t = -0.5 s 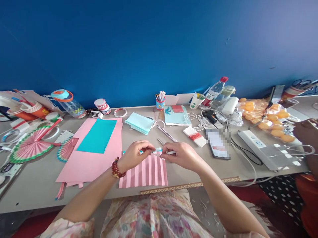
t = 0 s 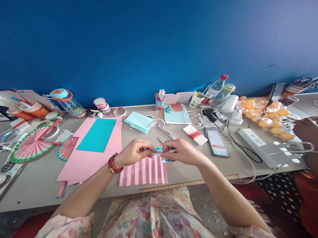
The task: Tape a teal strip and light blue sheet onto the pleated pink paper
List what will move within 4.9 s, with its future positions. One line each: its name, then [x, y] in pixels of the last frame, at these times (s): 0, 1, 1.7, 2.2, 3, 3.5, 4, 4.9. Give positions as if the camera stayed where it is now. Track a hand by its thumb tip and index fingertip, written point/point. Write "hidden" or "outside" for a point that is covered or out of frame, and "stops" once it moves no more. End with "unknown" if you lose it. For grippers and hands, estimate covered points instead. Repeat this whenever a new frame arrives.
short strip of double-sided tape: [158, 153] [157, 153] [150, 150] [150, 149] [151, 147] [151, 149] [148, 148] [138, 143]
left hand: [151, 151]/[157, 154] [153, 153]/[157, 148] [146, 152]/[150, 148] [149, 150]/[149, 152] [146, 149]/[149, 149] [148, 150]/[149, 152] [151, 148]/[150, 151] [138, 141]/[139, 140]
right hand: [161, 155]/[165, 155] [161, 154]/[164, 153] [156, 149]/[157, 150] [154, 148]/[156, 150] [155, 147]/[154, 142] [155, 148]/[155, 150] [155, 148]/[154, 149] [181, 139]/[179, 132]

